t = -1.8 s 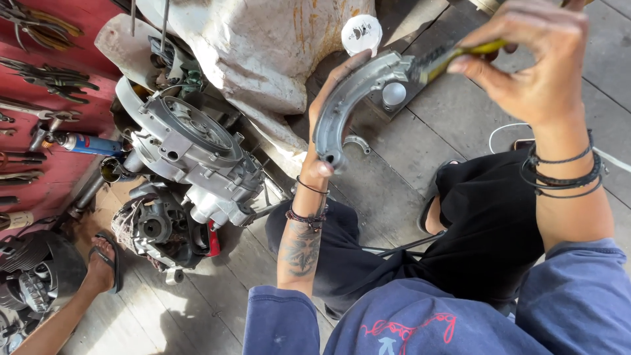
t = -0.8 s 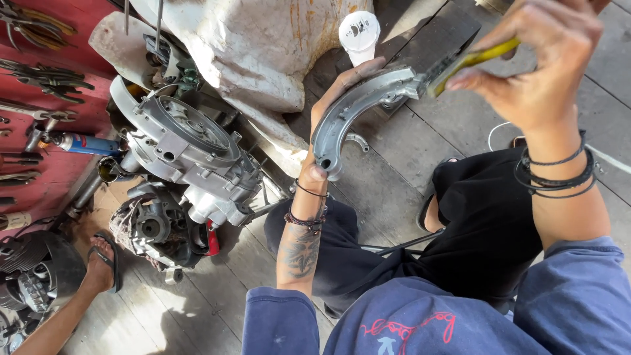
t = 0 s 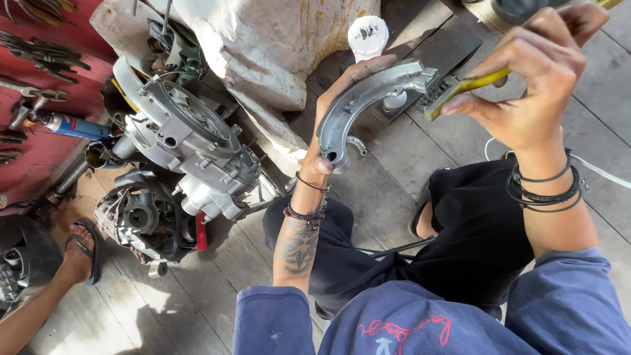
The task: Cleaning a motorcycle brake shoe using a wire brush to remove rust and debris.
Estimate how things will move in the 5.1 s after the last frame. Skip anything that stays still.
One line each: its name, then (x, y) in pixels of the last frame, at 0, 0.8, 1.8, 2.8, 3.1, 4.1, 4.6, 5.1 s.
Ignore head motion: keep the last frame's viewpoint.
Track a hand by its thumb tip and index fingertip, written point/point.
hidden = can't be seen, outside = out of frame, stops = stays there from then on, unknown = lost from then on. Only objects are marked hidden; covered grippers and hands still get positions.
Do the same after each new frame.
curved metal brake shoe: (355, 99) (367, 98) (361, 101) (381, 113) (381, 118) (394, 103) (419, 101) (438, 84)
yellow-handled wire brush: (501, 73) (512, 67) (514, 56) (519, 51) (523, 45) (487, 69) (531, 75) (556, 73)
left hand: (331, 167)/(387, 61) (348, 170)/(398, 64) (342, 174)/(397, 68) (417, 190)/(402, 67) (416, 195)/(407, 73) (426, 189)/(394, 64) (438, 194)/(420, 79) (439, 172)/(428, 107)
right hand: (428, 108)/(480, 84) (434, 106)/(485, 79) (441, 94)/(490, 67) (443, 74)/(491, 59) (443, 76)/(497, 57) (455, 66)/(444, 48) (487, 61)/(536, 48) (519, 48)/(539, 39)

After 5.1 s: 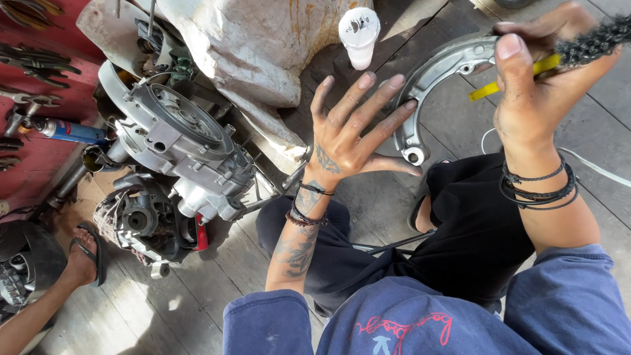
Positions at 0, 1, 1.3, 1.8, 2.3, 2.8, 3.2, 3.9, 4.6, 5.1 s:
curved metal brake shoe: (426, 79) (368, 105) (341, 128) (350, 118) (357, 115) (350, 138) (344, 141) (345, 132) (352, 147) (358, 153)
yellow-handled wire brush: (547, 64) (434, 73) (438, 51) (459, 72) (458, 79) (438, 103) (424, 97) (439, 97) (452, 80) (446, 96)
left hand: (430, 169)/(416, 103) (335, 166)/(349, 142) (316, 118)/(345, 107) (348, 113)/(353, 113) (363, 112)/(354, 117) (322, 124)/(358, 133) (320, 125)/(356, 137) (322, 118)/(348, 125) (341, 78)/(352, 102) (360, 92)/(369, 104)
right hand: (507, 38)/(529, 28) (397, 69)/(408, 83) (407, 77)/(437, 30) (391, 107)/(438, 85) (385, 122)/(430, 101) (404, 145)/(435, 120) (398, 132)/(421, 108) (399, 134)/(432, 106) (404, 127)/(434, 95) (386, 144)/(423, 115)

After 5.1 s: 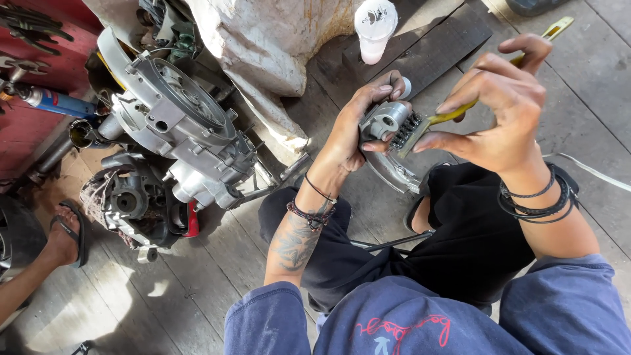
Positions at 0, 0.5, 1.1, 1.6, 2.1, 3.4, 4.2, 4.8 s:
curved metal brake shoe: (375, 150) (375, 149) (383, 134) (371, 132) (370, 135) (363, 132) (362, 151) (363, 150)
yellow-handled wire brush: (473, 100) (474, 91) (446, 99) (441, 122) (434, 121) (444, 108) (447, 142) (458, 127)
left hand: (385, 87)/(391, 100) (373, 91)/(410, 66) (375, 81)/(407, 33) (381, 80)/(401, 34) (377, 77)/(401, 36) (364, 62)/(404, 50) (381, 84)/(422, 77) (384, 78)/(427, 69)
right hand: (404, 143)/(446, 117) (414, 130)/(455, 104) (442, 90)/(474, 51) (427, 110)/(431, 91) (422, 110)/(427, 84) (416, 91)/(411, 80) (410, 152)/(394, 148) (425, 121)/(414, 120)

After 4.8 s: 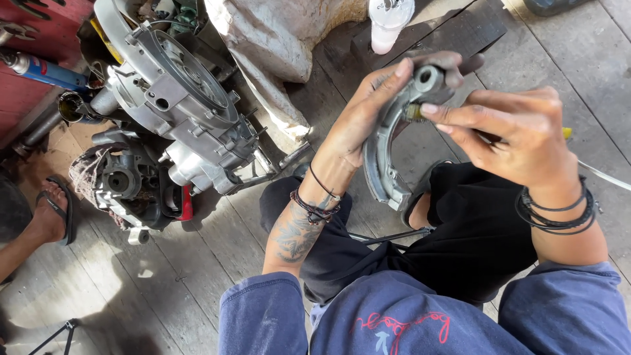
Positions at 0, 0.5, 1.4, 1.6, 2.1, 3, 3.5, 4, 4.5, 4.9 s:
curved metal brake shoe: (380, 140) (385, 131) (381, 128) (386, 127) (383, 126) (362, 127) (390, 118) (390, 123) (389, 120) (376, 120)
yellow-handled wire brush: (478, 121) (466, 122) (436, 150) (437, 139) (442, 134) (447, 152) (485, 91) (477, 104) (469, 130) (481, 118)
left hand: (408, 64)/(454, 57) (382, 77)/(411, 41) (379, 61)/(409, 29) (385, 59)/(412, 25) (385, 61)/(413, 50) (356, 56)/(382, 50) (409, 61)/(439, 54) (418, 72)/(447, 62) (407, 66)/(441, 58) (396, 62)/(430, 52)
right hand: (444, 114)/(433, 112) (432, 113)/(436, 88) (410, 135)/(407, 114) (410, 120)/(412, 98) (419, 115)/(423, 90) (429, 162)/(387, 164) (429, 123)/(406, 129) (429, 134)/(407, 136) (423, 140)/(409, 142) (433, 114)/(424, 113)

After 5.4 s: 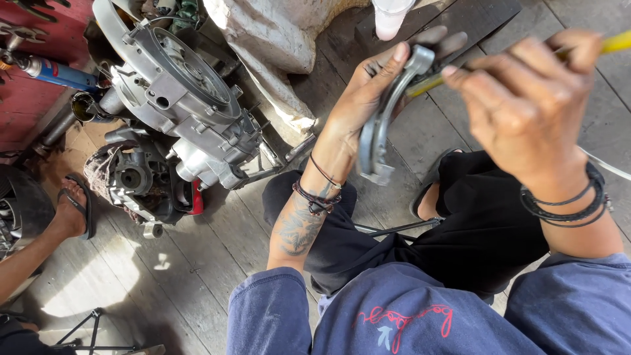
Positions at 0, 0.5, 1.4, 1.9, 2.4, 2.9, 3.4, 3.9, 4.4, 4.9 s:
curved metal brake shoe: (380, 116) (383, 117) (367, 97) (361, 79) (356, 84) (377, 102) (379, 110) (381, 109) (378, 109) (375, 101)
yellow-handled wire brush: (513, 63) (525, 64) (477, 91) (474, 94) (451, 108) (518, 58) (514, 49) (512, 54) (506, 60) (471, 100)
left hand: (400, 52)/(421, 70) (409, 50)/(442, 24) (341, 35)/(354, 7) (322, 57)/(342, 0) (348, 36)/outside (399, 43)/(438, 20) (408, 57)/(444, 43) (408, 61)/(446, 48) (403, 58)/(439, 40) (389, 48)/(426, 25)
right hand: (461, 56)/(456, 75) (450, 54)/(458, 69) (495, 94)/(450, 41) (419, 91)/(441, 47) (402, 149)/(443, 38) (456, 67)/(468, 63) (434, 67)/(445, 81) (436, 75)/(442, 87) (429, 80)/(440, 84) (422, 101)/(428, 101)

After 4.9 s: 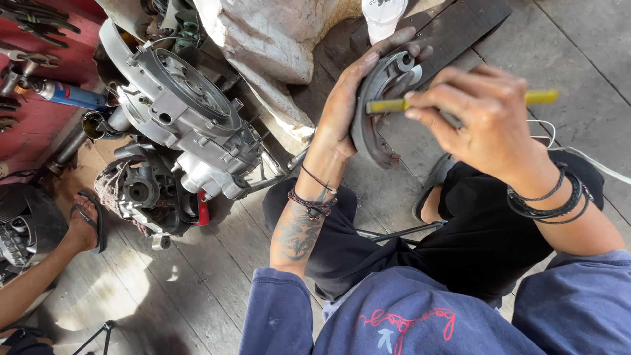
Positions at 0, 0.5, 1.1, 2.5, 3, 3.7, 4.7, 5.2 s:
curved metal brake shoe: (365, 106) (366, 112) (381, 122) (360, 103) (370, 95) (366, 102) (446, 163) (483, 150)
yellow-handled wire brush: (458, 102) (459, 101) (457, 82) (443, 96) (430, 116) (423, 126) (518, 125) (556, 112)
left hand: (375, 55)/(410, 31) (385, 62)/(419, 42) (400, 77)/(418, 83) (371, 99)/(378, 13) (377, 105)/(378, 22) (342, 91)/(366, 15) (385, 169)/(387, 100) (449, 119)/(458, 113)
right hand: (411, 104)/(417, 105) (411, 121)/(415, 116) (408, 116)/(411, 122) (433, 115)/(412, 98) (389, 134)/(419, 133) (408, 160)/(401, 134) (550, 123)/(513, 149) (590, 185)/(553, 158)

